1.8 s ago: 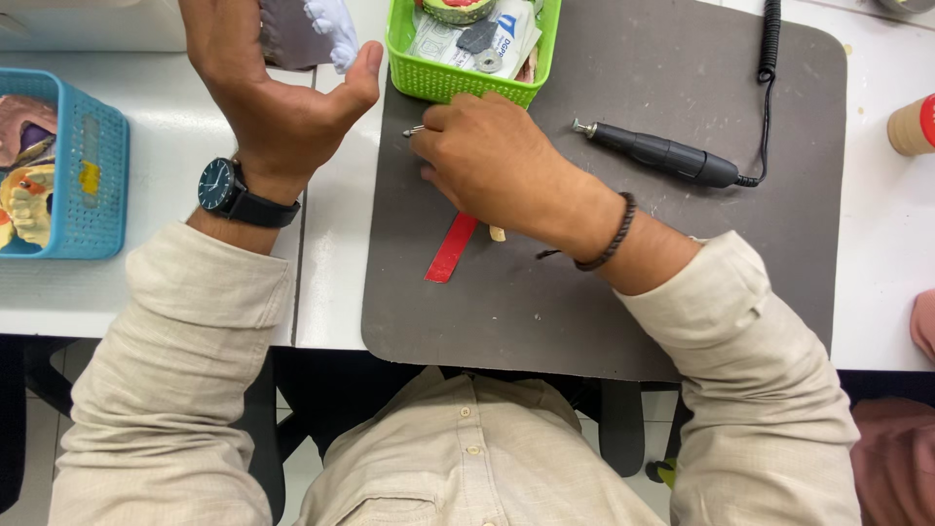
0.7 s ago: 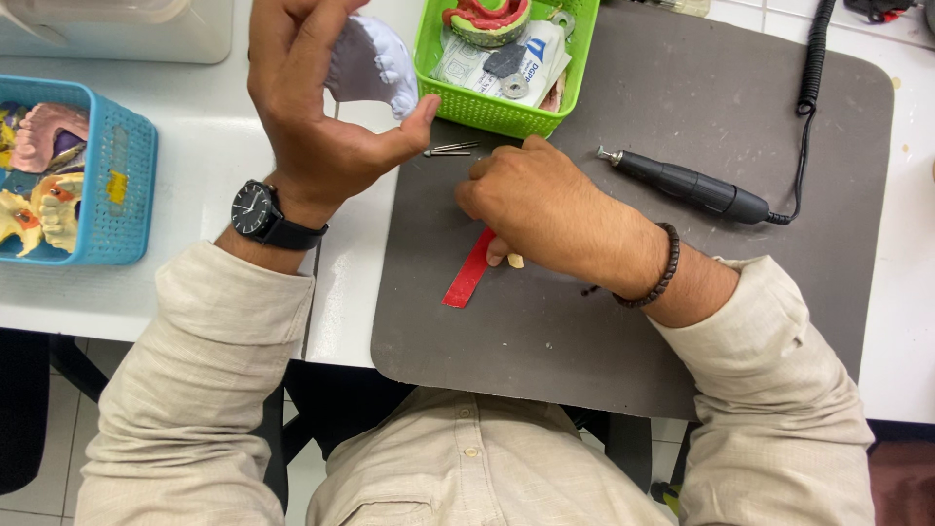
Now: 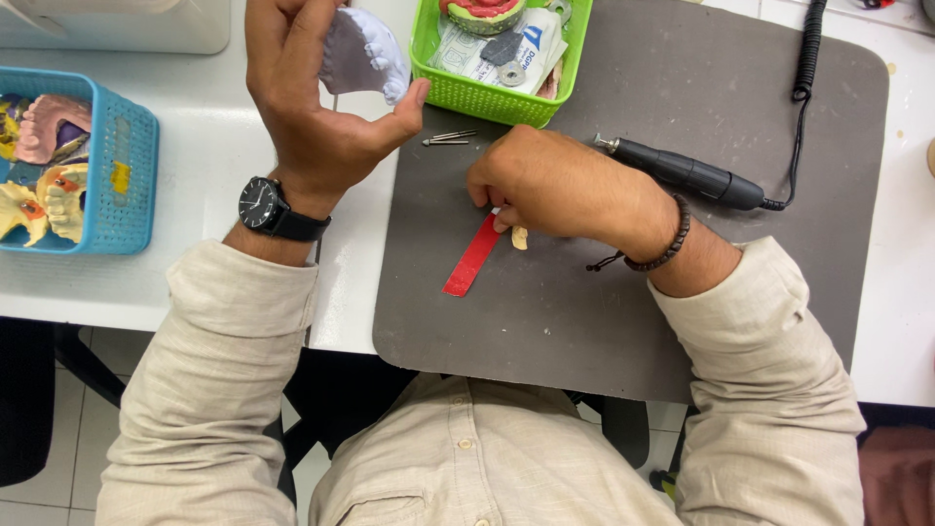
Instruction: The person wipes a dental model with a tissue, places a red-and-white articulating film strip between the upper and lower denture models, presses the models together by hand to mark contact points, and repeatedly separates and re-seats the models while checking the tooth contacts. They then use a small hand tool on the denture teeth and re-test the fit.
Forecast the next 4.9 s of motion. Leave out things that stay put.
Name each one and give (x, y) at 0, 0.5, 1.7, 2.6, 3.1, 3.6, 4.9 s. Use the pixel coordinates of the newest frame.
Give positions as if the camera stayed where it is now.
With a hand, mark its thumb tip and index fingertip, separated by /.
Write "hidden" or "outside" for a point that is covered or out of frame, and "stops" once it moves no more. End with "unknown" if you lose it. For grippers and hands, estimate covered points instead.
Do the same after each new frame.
pale blue upper dental model: (364, 54) (361, 55) hidden (460, 204) (449, 167) (461, 154) (468, 203)
red and blue articulating strip with white tab: (473, 254) (468, 237) (579, 317) (552, 245) (535, 241) (528, 243) (557, 248)
left hand: (420, 81)/outside (414, 81)/outside (535, 263)/(562, 171) (458, 235)/(476, 172) (483, 174)/(482, 147) (476, 215)/(461, 107) (475, 251)/(486, 189)
right hand: (504, 228)/(494, 205) (492, 223)/(499, 202) (616, 311)/(602, 301) (588, 249)/(571, 233) (574, 244)/(562, 229) (566, 245)/(555, 228) (591, 247)/(569, 224)

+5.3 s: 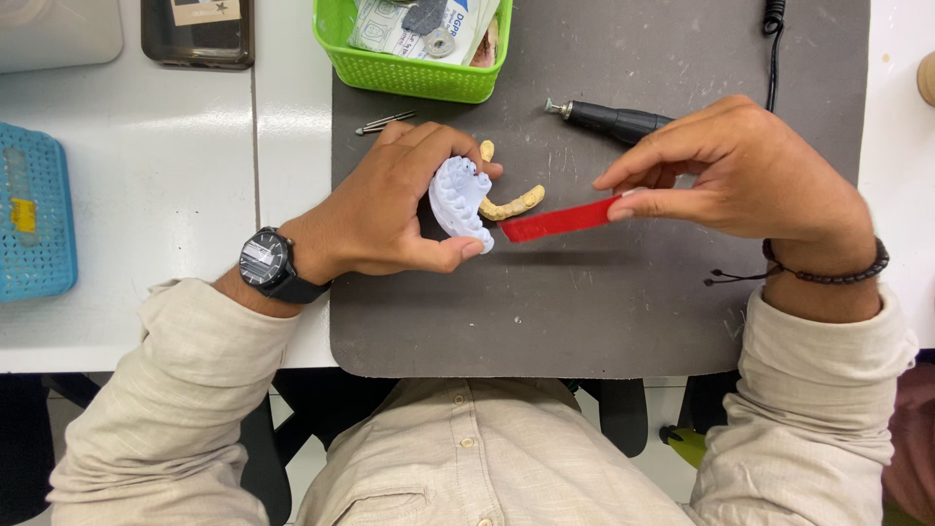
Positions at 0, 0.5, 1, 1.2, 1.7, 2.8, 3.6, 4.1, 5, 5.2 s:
pale blue upper dental model: (460, 202) (439, 208) (404, 144) (444, 162) (452, 216) (453, 210) (462, 205) (467, 173) (454, 145) (464, 152)
yellow lower dental model: (501, 196) (478, 217) (469, 225) (469, 225) hidden hidden hidden (469, 211) (471, 180) (482, 182)
red and blue articulating strip with white tab: (564, 219) (547, 192) (540, 203) (525, 218) (528, 225) (525, 228) (526, 228) (521, 221) (523, 146) (494, 82)
left hand: (469, 249)/(474, 163) (456, 254)/(449, 174) (430, 218)/(422, 76) (452, 226)/(467, 108) (423, 248)/(491, 200) (432, 223)/(499, 208) (456, 247)/(461, 220) (447, 227)/(479, 168) (470, 202)/(440, 117) (479, 209)/(448, 129)
right hand: (620, 215)/(605, 181) (577, 209)/(586, 195) (576, 211)/(571, 185) (556, 228)/(555, 208) (541, 219)/(539, 210) (535, 220)/(534, 210) (535, 207)/(544, 183) (539, 186)/(545, 168) (537, 181)/(553, 179) (498, 214)/(490, 208)

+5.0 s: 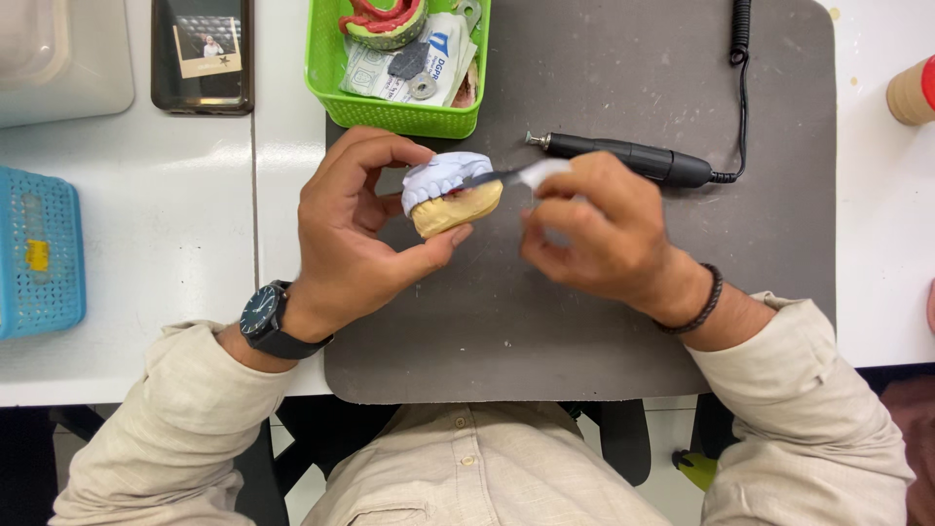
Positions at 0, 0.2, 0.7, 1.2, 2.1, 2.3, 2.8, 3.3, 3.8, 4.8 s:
pale blue upper dental model: (443, 177) (453, 183) (479, 179) (483, 183) (486, 212) (486, 212) (485, 211) (489, 227) (487, 233) (486, 235)
yellow lower dental model: (457, 210) (469, 212) (508, 204) (511, 209) (523, 215) (521, 215) (524, 222) (526, 248) (523, 255) (521, 257)
red and blue articulating strip with white tab: (510, 175) (480, 118) (550, 70) (573, 67) (523, 83) (524, 84) (550, 72) (569, 123) (556, 137) (563, 141)
left hand: (461, 230)/(428, 152) (470, 237)/(438, 162) (463, 236)/(450, 152) (463, 230)/(472, 164) (477, 265)/(472, 168) (478, 262)/(471, 162) (465, 269)/(474, 181) (464, 278)/(475, 196) (467, 288)/(477, 209) (465, 291)/(477, 211)
right hand: (526, 208)/(539, 207) (489, 241)/(478, 236) (507, 242)/(523, 221) (507, 250)/(522, 229) (510, 280)/(527, 183) (511, 278)/(528, 180) (511, 286)/(529, 228) (545, 279)/(529, 270) (537, 286)/(526, 277) (530, 286)/(522, 280)

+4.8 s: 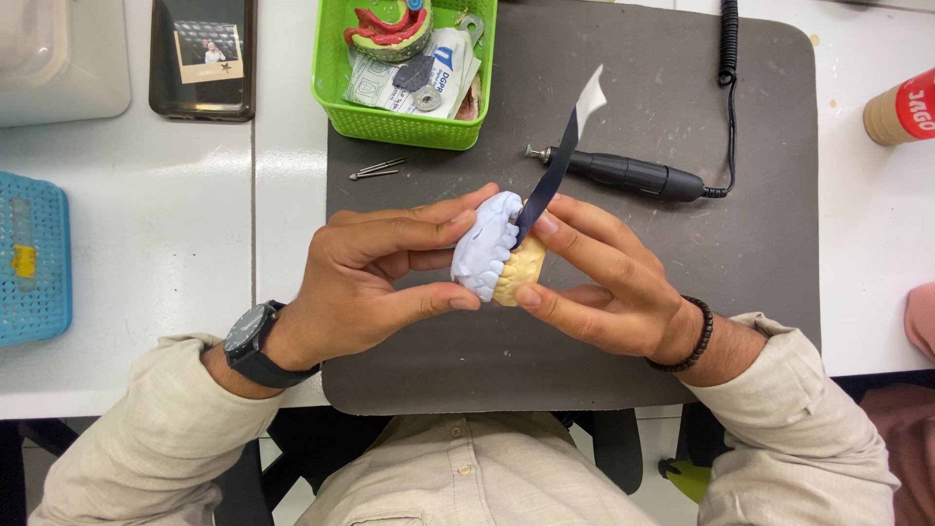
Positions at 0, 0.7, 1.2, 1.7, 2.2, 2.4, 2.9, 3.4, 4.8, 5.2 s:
pale blue upper dental model: (485, 245) (477, 211) (406, 188) (419, 210) (385, 191) stops
yellow lower dental model: (520, 267) (509, 226) (535, 187) (527, 177) (540, 162) (547, 163) (540, 159) (533, 175) (513, 215) (510, 217)
red and blue articulating strip with white tab: (561, 155) (535, 94) (458, 128) (443, 152) stops
small ivory tooth crown: hidden hidden (634, 324) (634, 324) (634, 324) (601, 292) (528, 220) (491, 256) (481, 286) (477, 293)
left hand: (463, 301)/(477, 222) (467, 252)/(473, 180) (360, 147)/(425, 156) (413, 170)/(403, 187) (596, 359)/(604, 327) (633, 340)/(624, 336) (528, 275)/(523, 264) (486, 294)/(491, 257) (465, 287)/(484, 277) (463, 296)/(472, 287)
right hand: (526, 297)/(520, 291) (501, 276)/(514, 232) (591, 167)/(514, 155) (574, 149)/(500, 150) (591, 131)/(515, 141) (599, 130)/(524, 142) (590, 129)/(515, 138) (584, 144)/(510, 153) (522, 257)/(493, 186) (518, 262)/(495, 183)

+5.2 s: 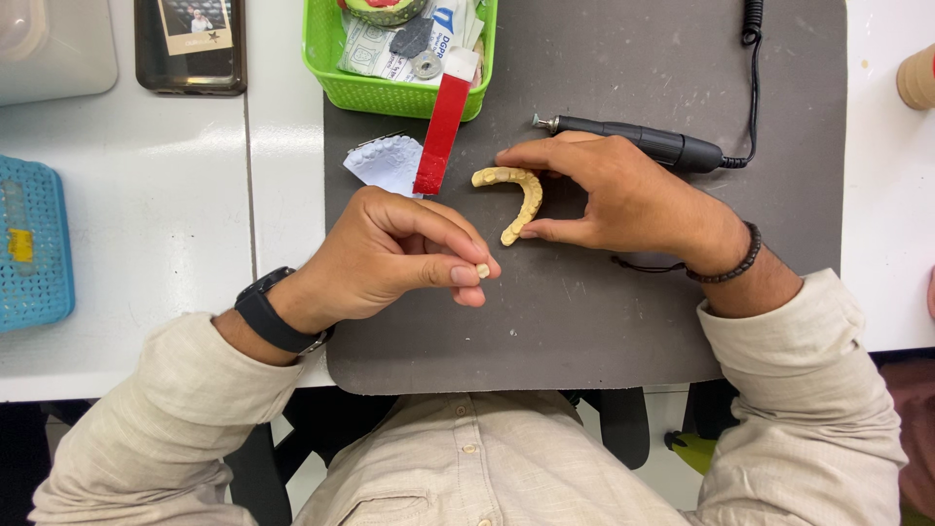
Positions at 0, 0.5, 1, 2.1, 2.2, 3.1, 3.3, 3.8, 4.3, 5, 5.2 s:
yellow lower dental model: (517, 191) (520, 188) (520, 188) (520, 188) (520, 188) (520, 188) (520, 188) (502, 218) stops
small ivory tooth crown: (484, 270) (489, 262) (489, 278) (480, 269) (483, 255) (494, 249) hidden hidden hidden hidden hidden
left hand: (469, 273)/(478, 264) (474, 266)/(492, 253) (472, 284)/(487, 270) (466, 273)/(480, 262) (466, 261)/(479, 247) (472, 247)/(489, 197) (472, 237)/(471, 177) (465, 235)/(481, 168) (473, 239)/(482, 189) (456, 202)/(444, 159) (456, 204)/(445, 161)
right hand: (525, 238)/(501, 155) (592, 166)/(597, 116) (594, 163)/(600, 118) (588, 164)/(595, 115) (587, 155)/(587, 108) (497, 256)/(508, 235) (509, 220)/(515, 175) (498, 210)/(484, 145) (506, 208)/(483, 156) (502, 213)/(482, 152) (502, 211)/(482, 146)

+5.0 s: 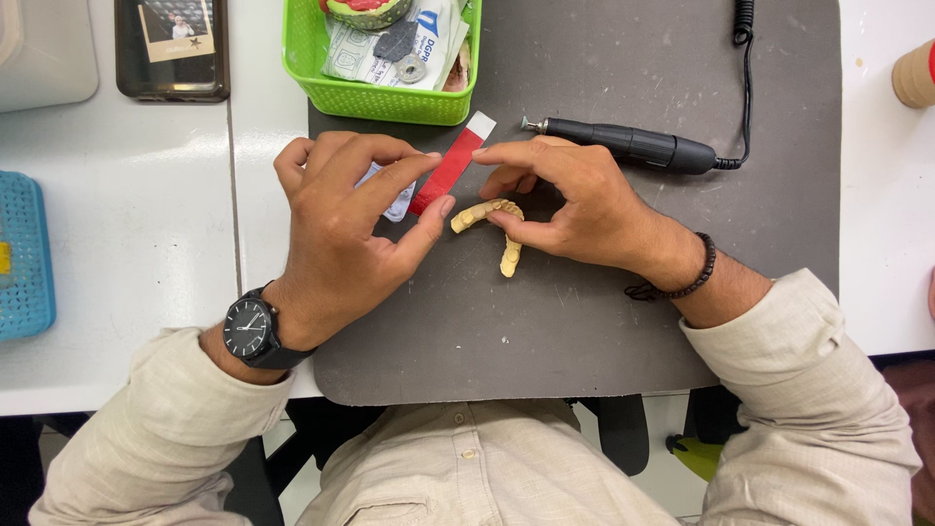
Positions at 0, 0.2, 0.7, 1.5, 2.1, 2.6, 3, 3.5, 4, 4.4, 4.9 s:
pale blue upper dental model: (389, 193) (389, 193) (389, 193) (367, 146) (390, 130) (445, 236) (427, 228) (392, 206) stops
yellow lower dental model: (498, 225) (498, 225) (501, 228) (498, 197) (514, 172) (482, 210) (475, 228) (502, 193) (494, 207) stops
left hand: (447, 207)/(434, 164) (448, 208)/(435, 166) (466, 260)/(463, 191) (418, 205)/(392, 102) (384, 165)/(378, 62) (455, 268)/(471, 202) (437, 257)/(430, 172) (426, 255)/(433, 190) (423, 241)/(438, 212) (428, 215)/(450, 180) (462, 230)/(472, 189)
right hand: (495, 217)/(473, 155) (495, 216)/(473, 150) (524, 289)/(484, 195) (507, 258)/(481, 168) (514, 245)/(499, 136) (473, 263)/(463, 181) (465, 268)/(460, 185) (475, 245)/(505, 159) (501, 236)/(512, 142) (517, 188)/(523, 161) (502, 216)/(517, 184)

